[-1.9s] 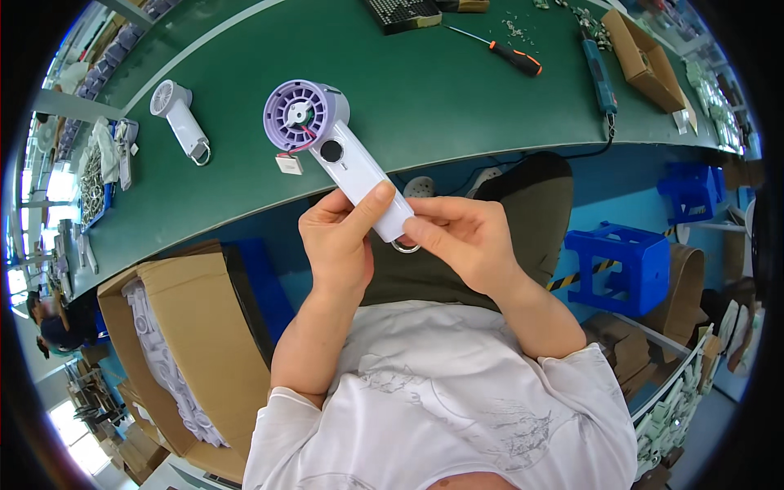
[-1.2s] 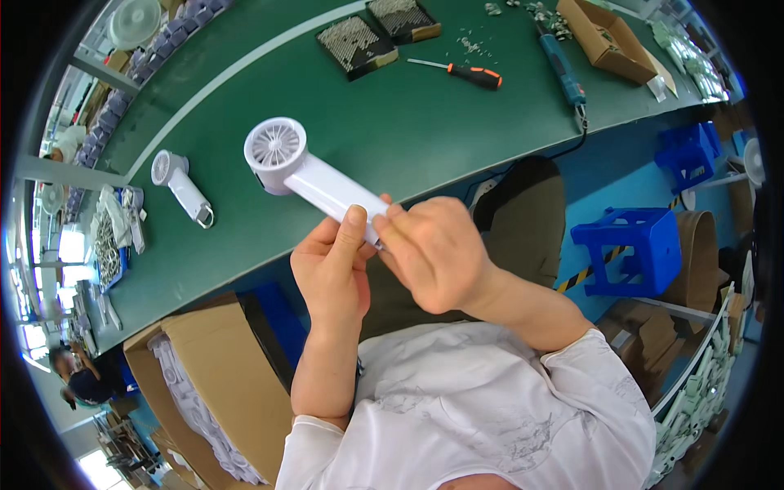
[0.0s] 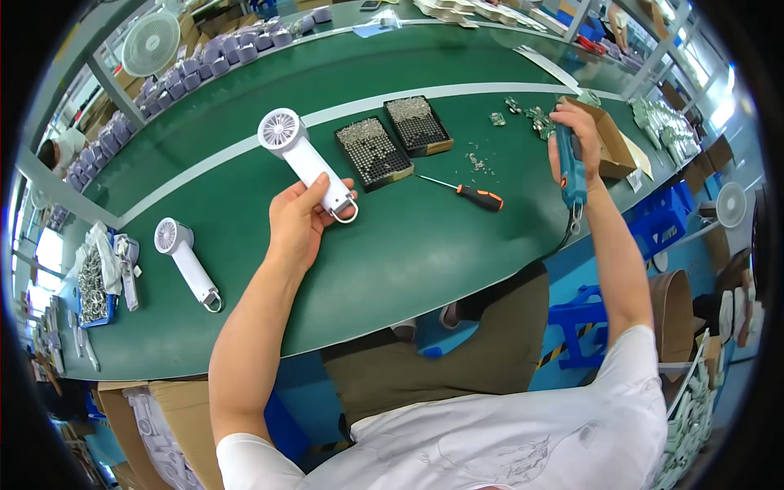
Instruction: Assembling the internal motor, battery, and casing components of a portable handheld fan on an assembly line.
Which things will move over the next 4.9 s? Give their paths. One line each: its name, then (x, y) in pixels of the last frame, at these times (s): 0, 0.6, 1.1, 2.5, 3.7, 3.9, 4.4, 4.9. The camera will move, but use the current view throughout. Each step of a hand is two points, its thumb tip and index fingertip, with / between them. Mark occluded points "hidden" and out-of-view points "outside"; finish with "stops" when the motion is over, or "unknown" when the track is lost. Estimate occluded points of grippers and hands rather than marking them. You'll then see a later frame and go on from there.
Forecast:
white and lilac handheld fan: (303, 158) (302, 170) (301, 173) (318, 184) (319, 177) stops
teal corded electric screwdriver: (570, 159) (486, 32) (431, 69) (437, 86) (465, 91) (460, 125) (443, 139) (421, 137)
left hand: (321, 170)/(335, 175) (322, 185)/(334, 189) (321, 188)/(332, 195) (340, 204)/(348, 208) (339, 195)/(348, 204) stops
right hand: (548, 135)/(559, 118) (447, 19)/(450, 37) (464, 31)/(402, 52) (400, 74)/(391, 89) (457, 62)/(411, 74) (494, 87)/(402, 73) (452, 120)/(376, 111) (378, 145)/(356, 139)

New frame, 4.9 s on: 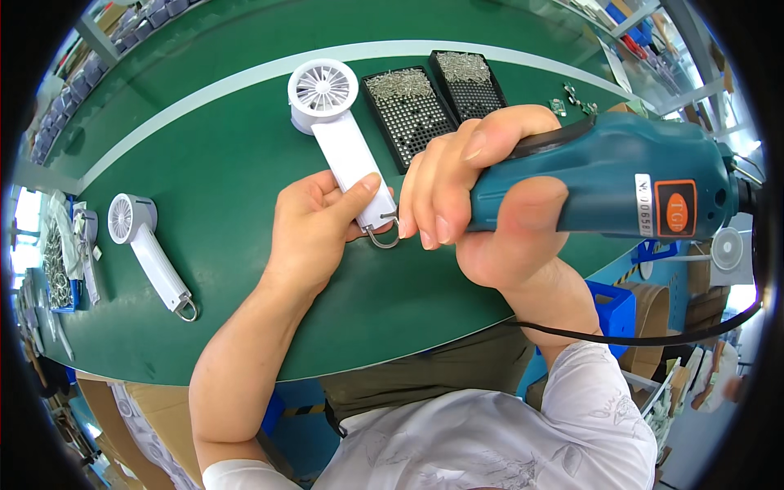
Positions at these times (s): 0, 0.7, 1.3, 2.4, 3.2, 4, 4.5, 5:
white and lilac handheld fan: (343, 141) (348, 138) (327, 151) (348, 265) (321, 247) (350, 267) (389, 271) (396, 288)
teal corded electric screwdriver: (582, 181) (562, 173) (617, 86) hidden hidden hidden (342, 162) (382, 163)
left hand: (372, 176)/(379, 183) (378, 172)/(382, 178) (351, 207)/(326, 207) (386, 317)/(343, 296) (279, 228)/(278, 148) (310, 247)/(307, 161) (363, 257)/(361, 189) (373, 277)/(372, 201)
right hand: (552, 200)/(461, 134) (490, 174)/(450, 162) (567, 58)/(537, 48) (332, 187)/(353, 187) (334, 196)/(356, 187) (375, 239)/(405, 198) (349, 261)/(372, 192) (393, 252)/(367, 157)

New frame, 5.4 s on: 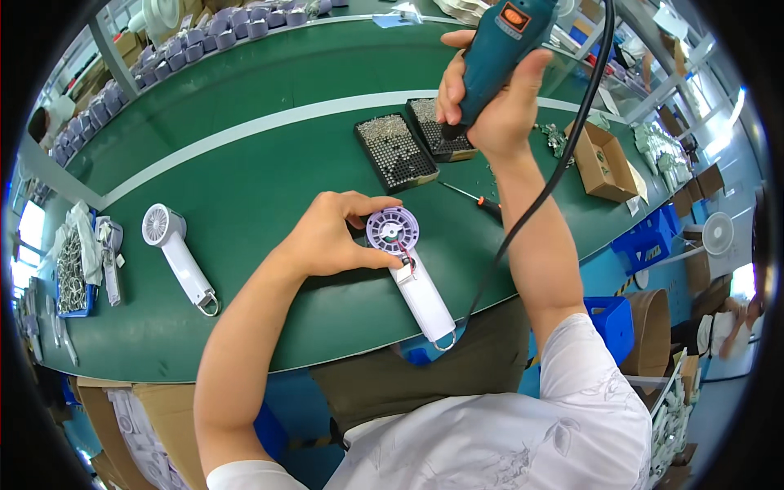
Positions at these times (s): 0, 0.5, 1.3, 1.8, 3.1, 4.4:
white and lilac handheld fan: (410, 273) (415, 273) (419, 272) (420, 273) (419, 271) (406, 292)
teal corded electric screwdriver: (492, 59) (473, 87) (448, 90) (448, 89) (502, 134) (361, 164)
left hand: (395, 266)/(397, 206) (400, 268)/(404, 210) (399, 271)/(405, 212) (400, 270)/(406, 211) (399, 269)/(410, 208) (378, 250)/(383, 190)
right hand: (560, 61)/(438, 40) (541, 68)/(442, 43) (419, 59)/(410, 89) (417, 60)/(410, 89) (543, 107)/(441, 110) (329, 212)/(351, 192)

